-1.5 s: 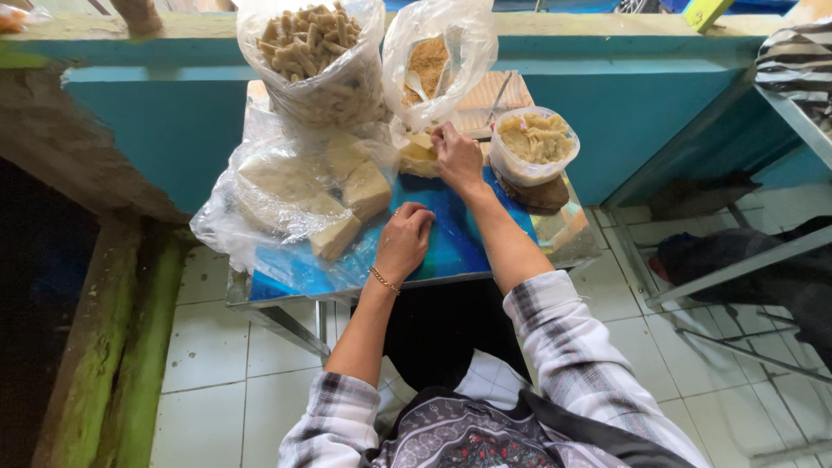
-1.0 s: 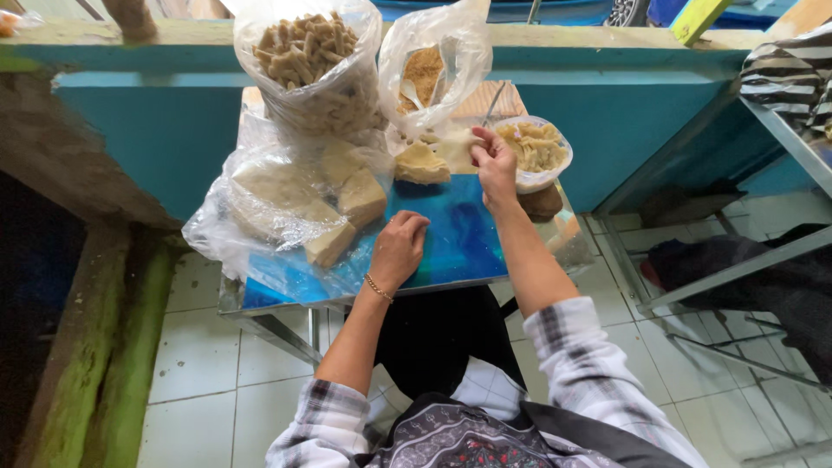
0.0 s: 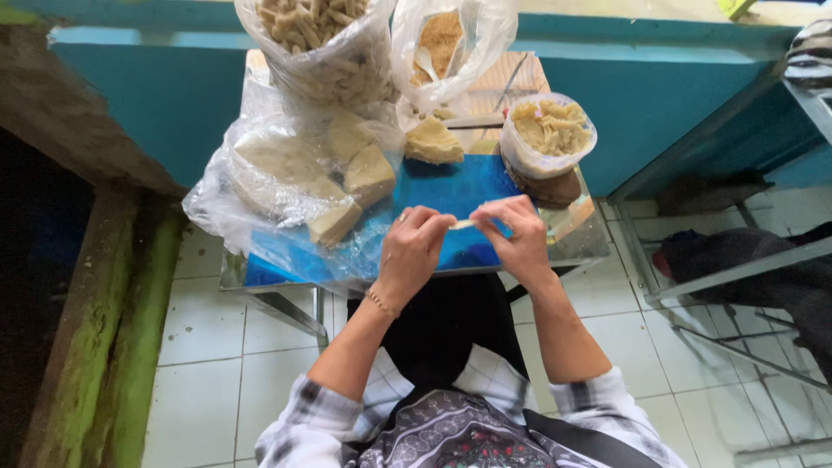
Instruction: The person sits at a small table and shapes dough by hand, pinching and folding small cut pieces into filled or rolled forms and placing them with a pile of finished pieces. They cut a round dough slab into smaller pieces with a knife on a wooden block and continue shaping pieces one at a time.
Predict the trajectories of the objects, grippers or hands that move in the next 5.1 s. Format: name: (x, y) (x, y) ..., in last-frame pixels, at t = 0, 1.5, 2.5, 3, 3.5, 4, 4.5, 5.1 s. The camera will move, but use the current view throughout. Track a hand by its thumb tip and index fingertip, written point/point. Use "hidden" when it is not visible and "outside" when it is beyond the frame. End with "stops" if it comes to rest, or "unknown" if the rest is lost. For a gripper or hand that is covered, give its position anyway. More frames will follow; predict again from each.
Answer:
white plastic spoon: (426, 64) (452, 64) (472, 200) (466, 233) (467, 206) (442, 62) (434, 68) (434, 68)
left hand: (441, 231)/(447, 225) (445, 262)/(437, 251) (430, 257)/(429, 248) (429, 255)/(441, 237) (426, 262)/(428, 244) (452, 262)/(444, 239) stops
right hand: (478, 226)/(478, 219) (457, 61)/(463, 65) (492, 198)/(491, 202) (490, 242)/(480, 229) (496, 216)/(485, 204) (471, 99)/(478, 75) (561, 188)/(570, 177) (576, 189)/(585, 168)

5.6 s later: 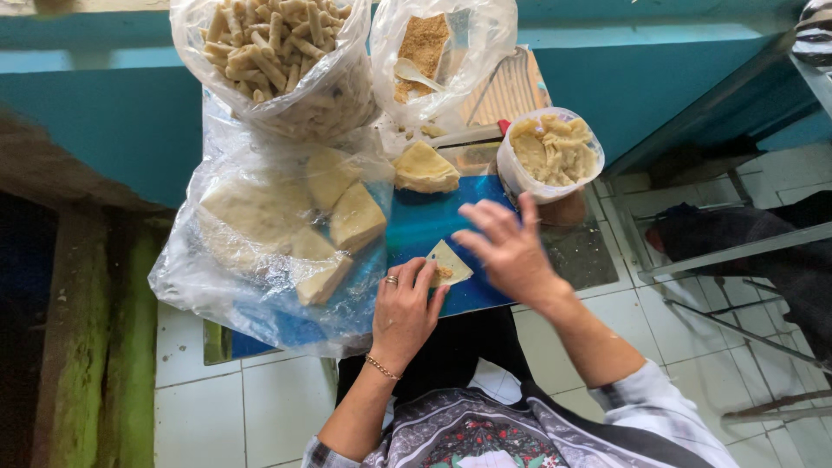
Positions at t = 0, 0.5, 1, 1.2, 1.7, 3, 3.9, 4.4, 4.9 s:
left hand: (444, 289)/(432, 263) (444, 289)/(432, 267) (443, 286)/(433, 269) (440, 286)/(430, 266) (429, 276)/(417, 270) (449, 293)/(447, 288) (450, 278)/(444, 278) (453, 276)/(449, 279) (452, 269)/(452, 266)
right hand: (487, 243)/(468, 232) (478, 252)/(455, 238) (553, 217)/(556, 180) (531, 236)/(530, 216) (460, 267)/(471, 259) (458, 284)/(457, 277) (457, 283)/(461, 274) (462, 280)/(463, 274) (477, 281)/(460, 259)

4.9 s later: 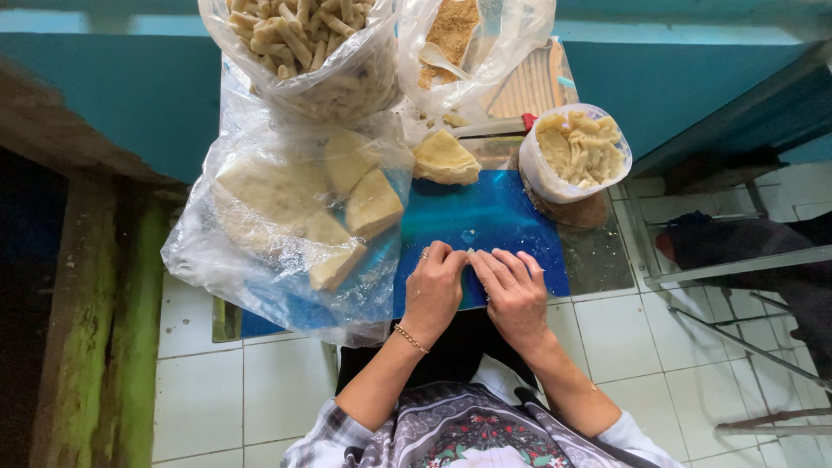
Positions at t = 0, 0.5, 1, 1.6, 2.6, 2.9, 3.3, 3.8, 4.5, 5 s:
thin triangular dough wrapper: (469, 255) (452, 118) stops
thin ragged-edged dough wrapper: hidden hidden hidden (445, 145) (455, 239) (450, 255) (425, 269) (460, 273) (477, 290) (505, 269)
thin triangular dough wrapper: hidden hidden hidden (445, 145) (462, 242) (465, 239) (488, 202) (459, 226) stops
left hand: (463, 262)/(464, 259) (460, 258)/(456, 240) (467, 263)/(464, 257) (471, 259)/(470, 249) (458, 247)/(455, 239) (439, 254)/(440, 252) (414, 272)/(414, 267) (448, 284)/(446, 276) (448, 271)/(449, 250) (444, 252)/(455, 235)
right hand: (488, 277)/(473, 253) (472, 166)/(468, 153) (444, 159)/(445, 142) (459, 137)/(460, 131) (471, 248)/(468, 243) (484, 240)/(479, 236) (487, 223)/(483, 213) (484, 264)/(470, 261) (488, 284)/(482, 276) (511, 268)/(505, 255)

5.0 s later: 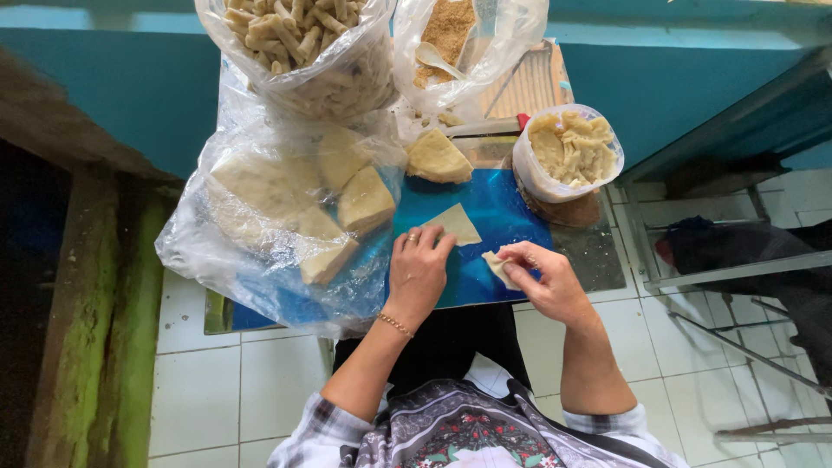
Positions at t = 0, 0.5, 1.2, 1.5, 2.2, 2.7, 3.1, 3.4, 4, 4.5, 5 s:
white plastic spoon: (437, 60) (437, 60) (437, 60) (437, 60) (443, 59) (440, 68) (453, 63) (458, 57) (471, 44) (481, 147) (479, 243)
thin ragged-edged dough wrapper: (499, 268) (462, 251) stops
left hand: (439, 251)/(450, 234) (445, 253)/(447, 234) (445, 248)/(437, 243) (449, 247)/(440, 245) (451, 243)/(445, 244) (455, 248)/(446, 248) (456, 249)/(447, 249) (456, 249)/(447, 248) (454, 246)/(446, 247) (440, 246)/(441, 239) (444, 258)/(458, 241)
right hand: (506, 267)/(500, 255) (473, 258)/(481, 233) (472, 247)/(484, 236) (475, 244)/(488, 235) (447, 64)/(456, 59) (455, 48)/(456, 56) (469, 54)/(478, 55) (474, 48)/(482, 54) (486, 36)/(487, 43) (500, 149)/(498, 151) (489, 243)/(490, 238)

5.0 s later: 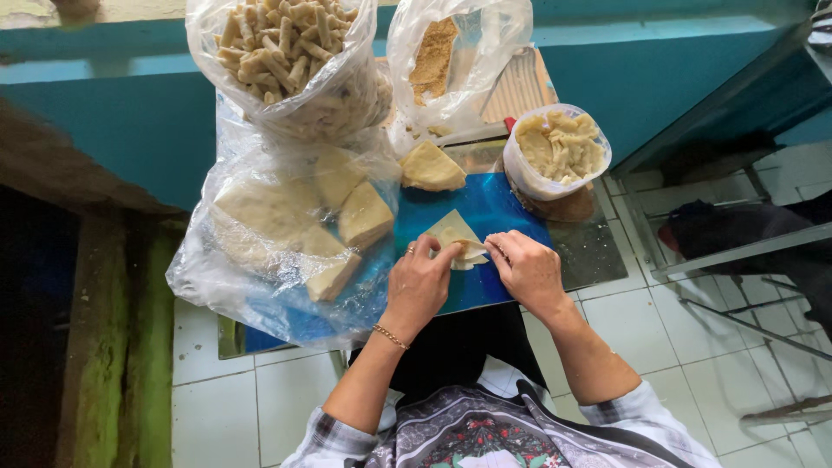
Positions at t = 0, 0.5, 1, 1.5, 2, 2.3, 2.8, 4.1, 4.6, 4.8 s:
white plastic spoon: (478, 247) (476, 244) (473, 82) (423, 87) stops
thin ragged-edged dough wrapper: (462, 254) (462, 254) (462, 254) (462, 254) (454, 253) (455, 257) (459, 265) (460, 276) stops
left hand: (446, 265)/(459, 247) (445, 274)/(456, 254) (443, 264)/(433, 257) (443, 262)/(435, 262) (436, 260)/(429, 261) (433, 264)/(428, 259) (450, 281)/(448, 263) (457, 293)/(458, 286) (460, 285)/(455, 284) (460, 284)/(456, 284)
right hand: (488, 246)/(490, 241) (494, 247)/(495, 243) (492, 85)/(491, 92) (473, 178)/(483, 178) (476, 262)/(489, 254) (473, 264)/(484, 258) (461, 283)/(467, 258) (467, 281)/(471, 276) (567, 193)/(572, 176) (564, 190)/(569, 182)

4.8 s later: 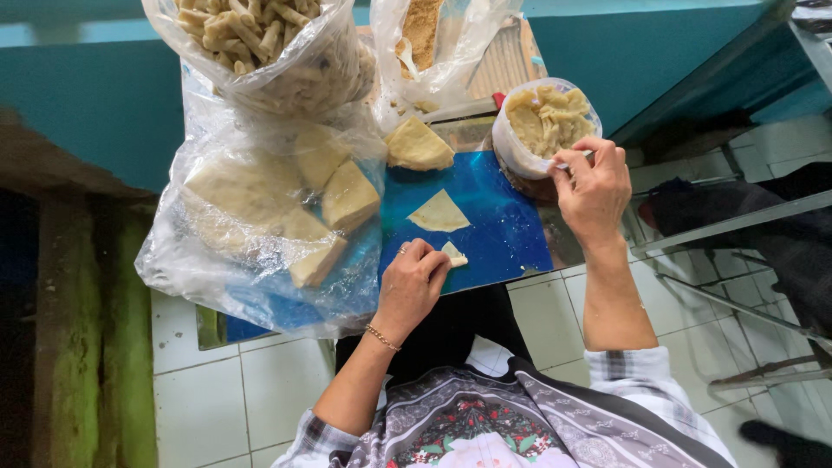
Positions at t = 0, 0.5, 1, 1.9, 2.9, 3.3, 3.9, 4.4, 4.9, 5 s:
white plastic spoon: (407, 56) (407, 56) (407, 56) (407, 56) (413, 55) (414, 55) (430, 39) (459, 180) (460, 210) (461, 212)
left hand: (447, 265)/(443, 265) (447, 265)/(442, 266) (444, 264)/(440, 258) (440, 250)/(436, 233) (444, 251)/(442, 251) (445, 254)/(443, 253) (441, 248)/(439, 246) (416, 232)/(416, 222) (428, 238)/(437, 215) (424, 236)/(430, 216)
right hand: (551, 167)/(557, 159) (472, 263)/(446, 244) (457, 265)/(459, 257) (456, 254)/(450, 234) (426, 45)/(430, 48) (425, 45)/(425, 50) (440, 39)/(433, 50) (480, 181)/(474, 187) (482, 219)/(481, 210) (485, 214)/(484, 209)

